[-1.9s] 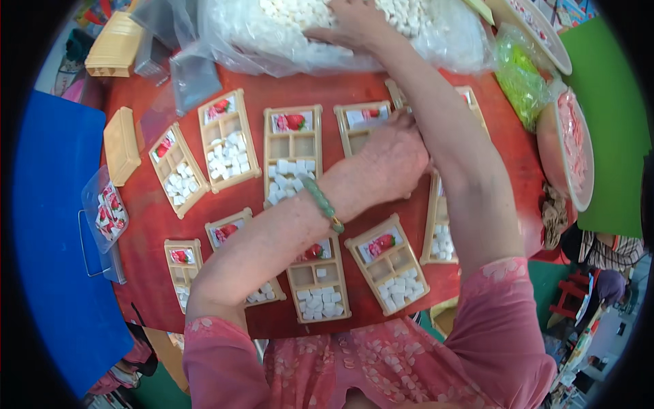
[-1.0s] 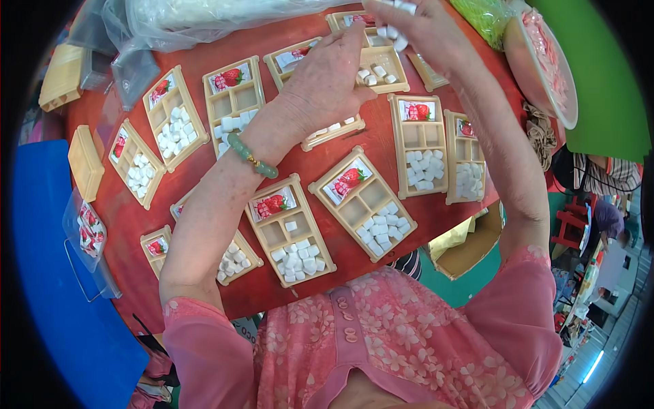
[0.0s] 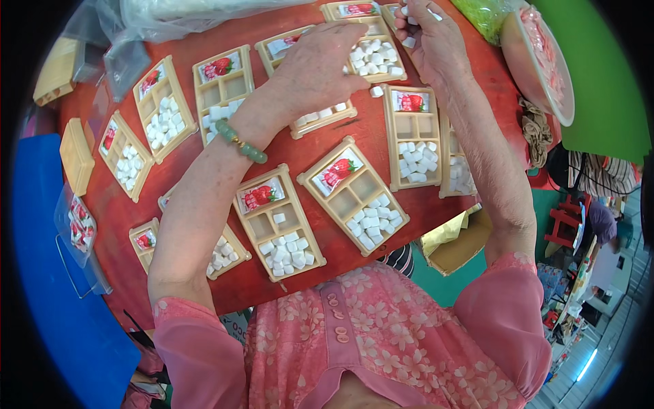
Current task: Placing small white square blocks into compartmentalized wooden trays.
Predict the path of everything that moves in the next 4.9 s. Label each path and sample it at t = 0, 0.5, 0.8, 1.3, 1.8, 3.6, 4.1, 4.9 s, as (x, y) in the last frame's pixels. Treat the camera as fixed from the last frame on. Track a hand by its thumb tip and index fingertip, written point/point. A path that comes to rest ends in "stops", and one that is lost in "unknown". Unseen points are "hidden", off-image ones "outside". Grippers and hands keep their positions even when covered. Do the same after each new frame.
handful of small white blocks: (412, 22) (427, 41) (423, 48) (424, 56) (424, 56) (424, 56) (424, 56) hidden
handful of small white blocks: hidden hidden hidden hidden hidden hidden (446, 30) (448, 55)
left hand: (359, 77)/(361, 28) (355, 74)/(353, 38) (338, 75)/(333, 62) (356, 81)/(359, 71) (366, 93)/(365, 93) (331, 63)/(333, 54) (391, 61)/(393, 31) (418, 80)/(421, 45)
right hand: outside/(401, 5) (413, 38)/(417, 32) (411, 46)/(420, 37) (384, 78)/(399, 76) (444, 43)/(445, 45) outside (433, 16)/(428, 15) (431, 61)/(429, 55)

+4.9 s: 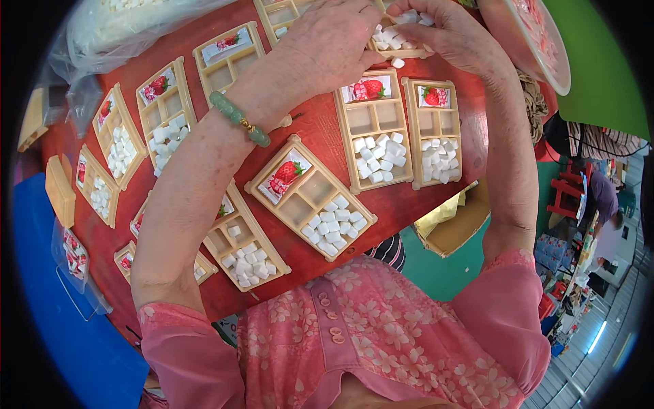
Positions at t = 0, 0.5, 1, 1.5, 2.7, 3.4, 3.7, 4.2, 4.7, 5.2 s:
left hand: (381, 57)/(381, 15) (379, 56)/(376, 22) (389, 44)/(393, 16) (392, 72)/(401, 35) (372, 37)/(368, 25) (369, 42)/(364, 24) (358, 41)/(363, 23) (358, 47)/(382, 15) (357, 53)/(381, 13) (345, 48)/(382, 17)
right hand: (397, 32)/(395, 26) (409, 23)/(413, 20) (408, 24)/(414, 25) outside (409, 42)/(411, 42) (384, 11)/(385, 9) (403, 11)/(395, 4) (422, 28)/(412, 21) (410, 49)/(416, 7) (434, 41)/(428, 27)

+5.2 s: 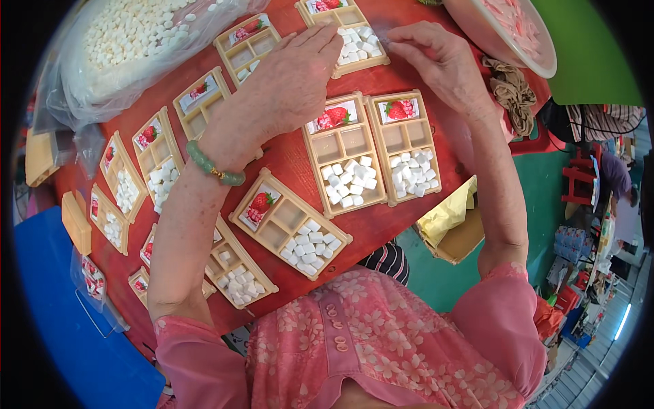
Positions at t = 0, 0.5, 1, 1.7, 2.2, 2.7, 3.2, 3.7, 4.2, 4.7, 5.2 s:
small white block: hidden hidden (374, 46) (382, 44) (383, 38) (388, 27) (382, 37) (371, 44) hidden hidden hidden
left hand: (309, 75)/(339, 37) (313, 73)/(338, 38) (305, 68)/(338, 31) (298, 78)/(336, 47) (333, 73)/(361, 42) (355, 62)/(352, 25) (360, 32)/(362, 28) (321, 19)/(319, 15) (335, 33)/(333, 30) (327, 35)/(326, 37) (319, 38)/(320, 37)
right hand: (395, 50)/(388, 36) (377, 49)/(376, 44) (384, 43)/(381, 47) (391, 39)/(390, 39) (393, 35)/(394, 35) (394, 24)/(396, 27) (385, 34)/(383, 35) (376, 48)/(369, 40) (367, 35)/(367, 37) (362, 43)/(365, 39) (342, 38)/(348, 35)

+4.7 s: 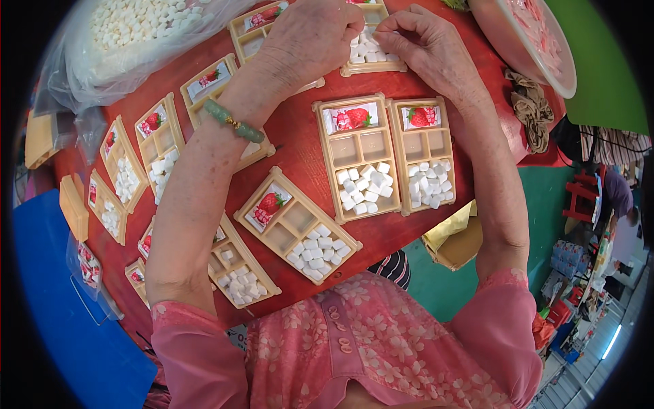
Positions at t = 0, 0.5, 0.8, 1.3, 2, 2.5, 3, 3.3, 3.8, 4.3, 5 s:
left hand: (349, 29)/(349, 31) (341, 31)/(342, 31) (346, 32)/(343, 32) (372, 59)/(371, 16) outside (277, 93)/(276, 59) (271, 96)/(283, 56) (270, 95)/(285, 54) (273, 98)/(288, 53) (267, 94)/(278, 46) (267, 99)/(272, 52)
right hand: (386, 41)/(389, 37) (365, 34)/(371, 32) (359, 33)/(360, 27) (399, 22)/(397, 28) (385, 41)/(379, 37) (317, 57)/(312, 50) (310, 62)/(312, 55) (316, 61)/(313, 53) (316, 39)/(320, 39) (312, 44)/(318, 43) (309, 61)/(309, 56)

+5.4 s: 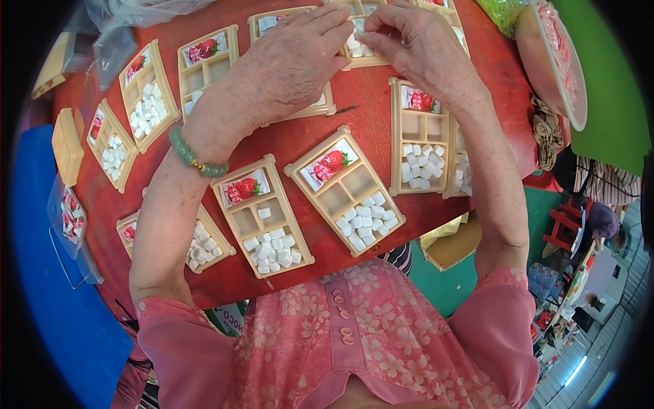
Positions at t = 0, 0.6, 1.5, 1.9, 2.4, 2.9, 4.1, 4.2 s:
left hand: (343, 64)/(348, 25) (351, 68)/(355, 23) (353, 85)/(346, 19) (354, 87)/(348, 21) (337, 81)/(351, 34) (340, 84)/(353, 29) (352, 86)/(366, 32) (353, 88)/(367, 32)
right hand: (374, 36)/(384, 33) (392, 28)/(391, 30) (373, 44)/(369, 43) (381, 44)/(378, 40) (377, 37)/(374, 32) (373, 34)/(369, 30) (402, 36)/(396, 34) (402, 37)/(396, 35)

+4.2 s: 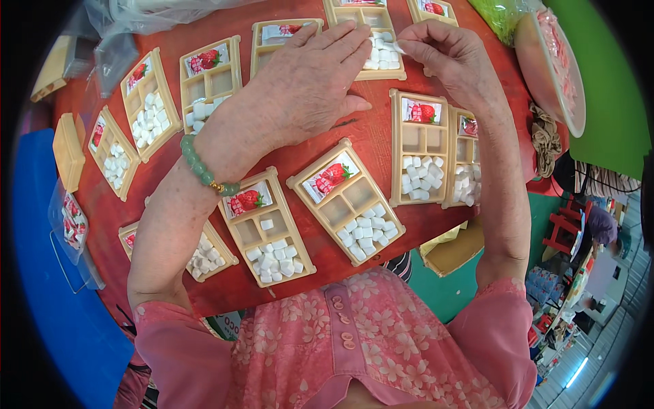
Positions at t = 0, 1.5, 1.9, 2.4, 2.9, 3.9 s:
small white block: hidden (474, 163) (481, 167) (505, 175) hidden hidden
left hand: (354, 97)/(368, 42) (421, 212)/(461, 168) (425, 221)/(467, 173) (438, 224)/(478, 173) (430, 220)/(469, 168) (425, 217)/(467, 170)
right hand: (404, 46)/(397, 44) (478, 170)/(474, 162) (486, 169)/(482, 163) (510, 181)/(508, 170) (503, 185)/(497, 170) (471, 175)/(474, 160)

